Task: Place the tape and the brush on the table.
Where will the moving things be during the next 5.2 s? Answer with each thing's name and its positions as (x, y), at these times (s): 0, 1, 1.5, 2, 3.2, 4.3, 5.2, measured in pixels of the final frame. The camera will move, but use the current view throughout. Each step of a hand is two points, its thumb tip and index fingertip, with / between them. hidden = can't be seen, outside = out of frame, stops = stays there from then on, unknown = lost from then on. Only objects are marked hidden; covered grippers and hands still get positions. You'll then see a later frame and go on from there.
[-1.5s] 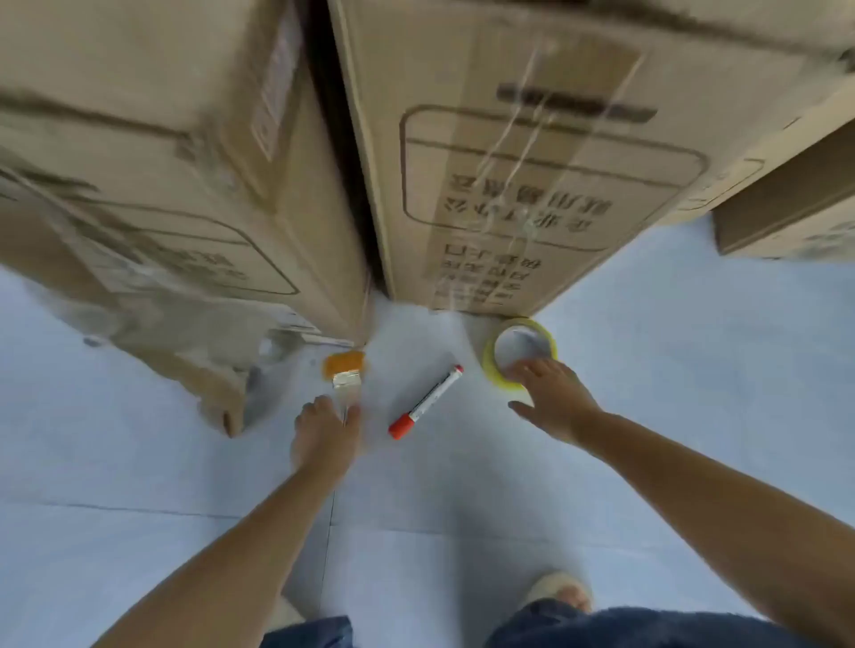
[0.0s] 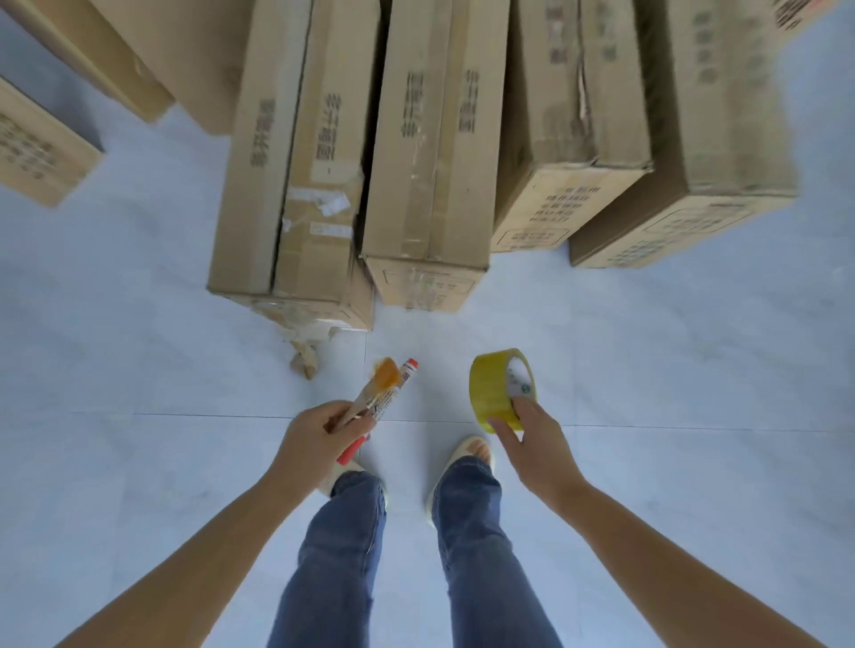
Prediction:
yellow tape roll: (502, 389) outside hidden hidden hidden hidden hidden
paintbrush and red marker: (374, 402) outside outside hidden hidden outside outside
left hand: (369, 420)/(365, 435) outside outside unknown
right hand: (492, 415)/(503, 423) outside unknown

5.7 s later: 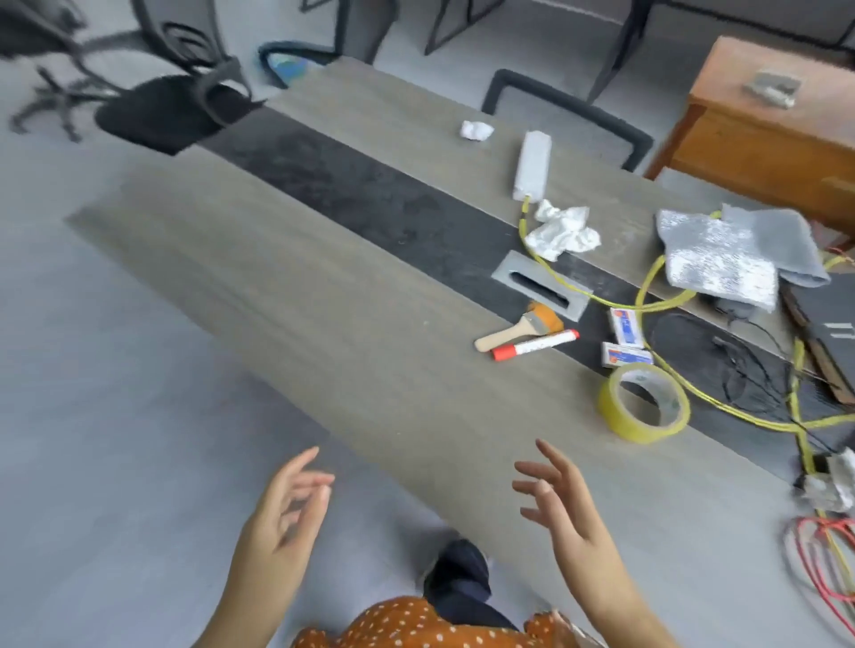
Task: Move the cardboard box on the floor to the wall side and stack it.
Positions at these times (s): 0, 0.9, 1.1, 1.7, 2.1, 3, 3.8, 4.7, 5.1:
left hand: (321, 494)/(325, 457) outside outside outside outside outside outside outside outside
right hand: (538, 484)/(530, 447) outside outside outside outside outside outside outside outside

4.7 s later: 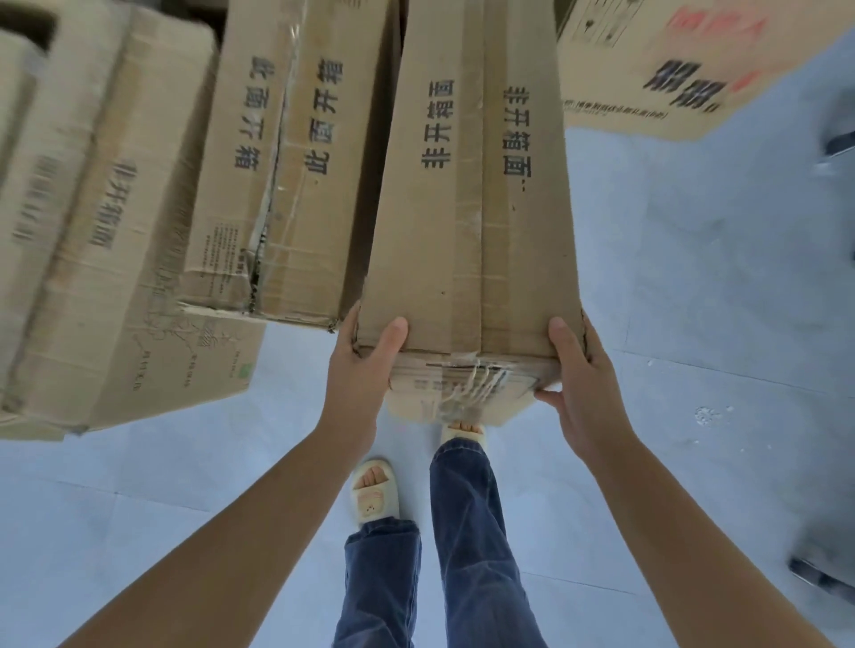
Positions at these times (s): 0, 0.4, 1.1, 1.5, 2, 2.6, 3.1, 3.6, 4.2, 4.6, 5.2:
narrow cardboard box with sealed top: (470, 200) (456, 304) (591, 422) outside hidden hidden hidden hidden hidden outside outside
left hand: (402, 322)/(383, 296) (337, 426)/(319, 392) unknown
right hand: (552, 320)/(558, 297) (585, 415)/(581, 387) unknown

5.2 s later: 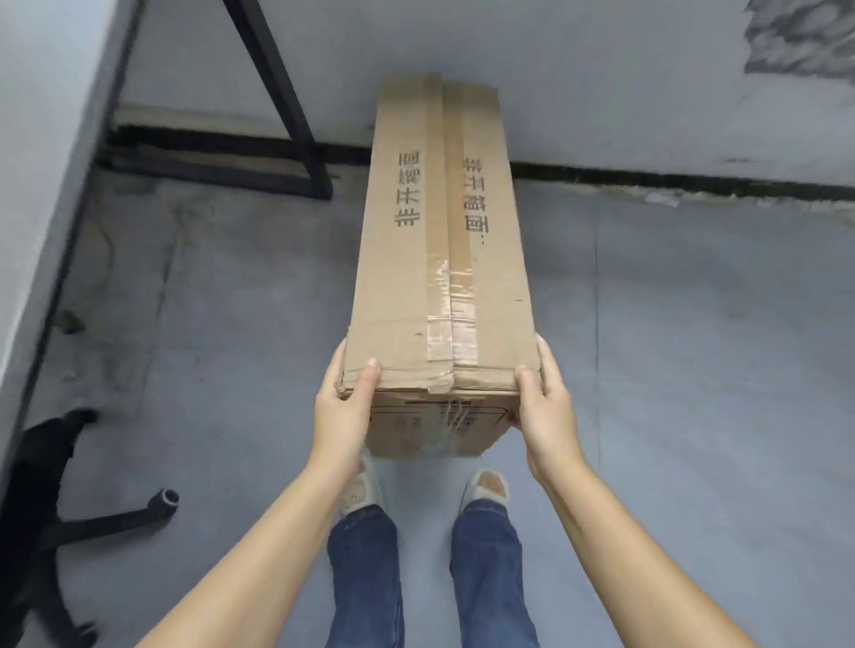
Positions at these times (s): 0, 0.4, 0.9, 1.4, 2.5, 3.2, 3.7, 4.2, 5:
narrow cardboard box with sealed top: (438, 267) (434, 273) (424, 190) (409, 206) stops
left hand: (371, 358)/(357, 332) (371, 416)/(376, 412) (364, 332)/(365, 313) (359, 347)/(357, 331) unknown
right hand: (519, 366)/(527, 331) (483, 422)/(484, 420) (469, 336)/(468, 314) (509, 342)/(511, 324) unknown

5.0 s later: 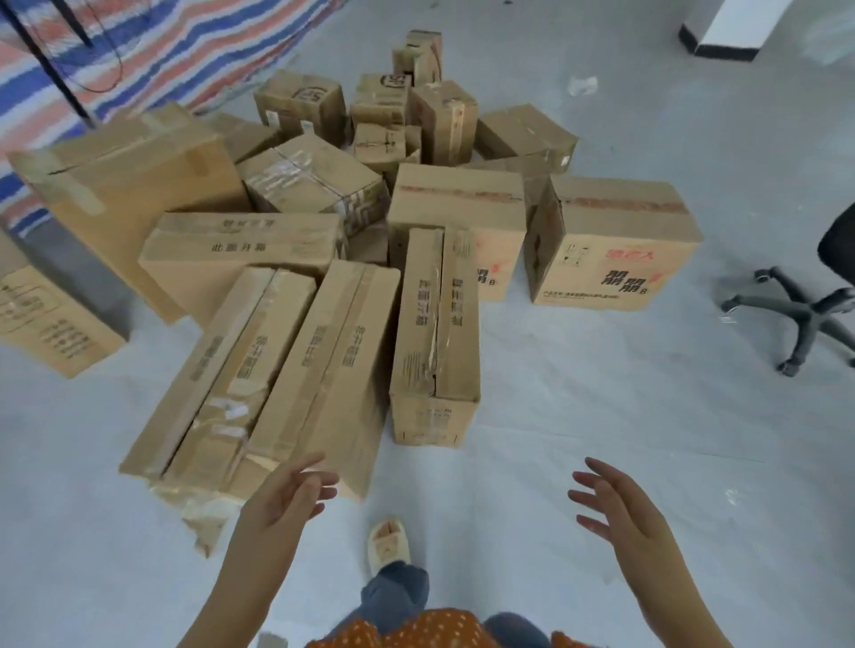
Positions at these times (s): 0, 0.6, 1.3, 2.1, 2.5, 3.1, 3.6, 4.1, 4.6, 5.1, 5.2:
narrow cardboard box with split top seam: (437, 331) (437, 331) (444, 318) (463, 303) (432, 283) outside hidden hidden hidden hidden hidden
left hand: (313, 479)/(331, 460) (394, 392)/(396, 394) (411, 354)/(407, 356) (401, 346)/(404, 347) (441, 461)/(446, 442) unknown
right hand: (598, 482)/(580, 461) (490, 389)/(490, 384) (483, 350)/(485, 345) (539, 336)/(536, 325) (648, 357)/(624, 311) outside unknown

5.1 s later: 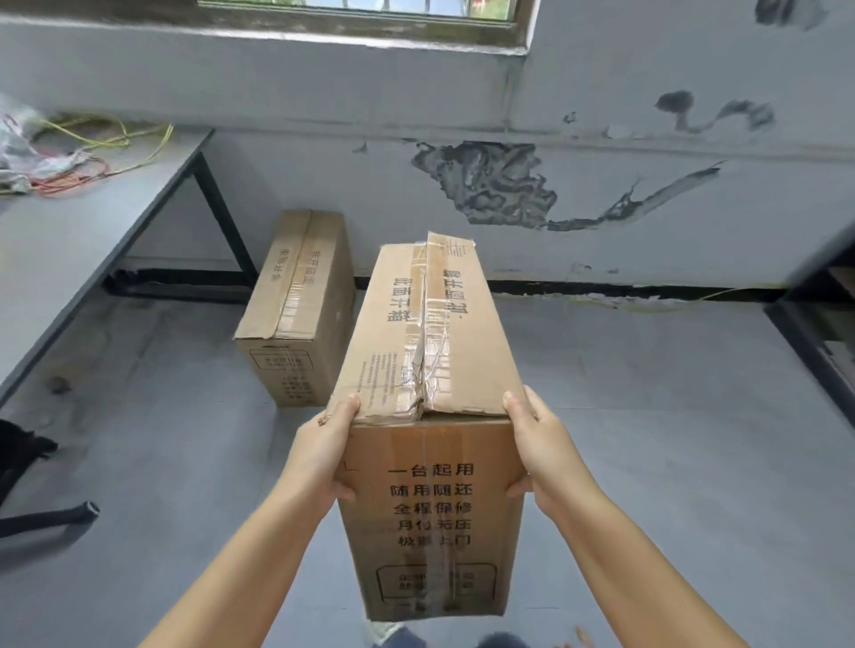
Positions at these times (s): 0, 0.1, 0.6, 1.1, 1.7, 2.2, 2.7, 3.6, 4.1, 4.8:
narrow cardboard box with split top seam: (429, 408) (413, 370) (383, 253) (366, 288) (359, 297) (358, 286) (355, 273) (355, 273) (355, 273) hidden
left hand: (349, 395)/(355, 397) (340, 359)/(345, 365) (339, 267)/(343, 268) (331, 346)/(336, 347) (326, 367)/(335, 372) (323, 342)/(327, 338) (305, 322)/(305, 326) (255, 230)/(267, 217) (240, 257)/(265, 255) outside
right hand: (513, 391)/(506, 381) (491, 346)/(485, 339) (434, 259)/(428, 255) (412, 348)/(415, 338) (392, 355)/(396, 355) (386, 326)/(390, 320) (385, 308)/(394, 307) (419, 253)/(421, 234) (398, 410)/(423, 387) unknown

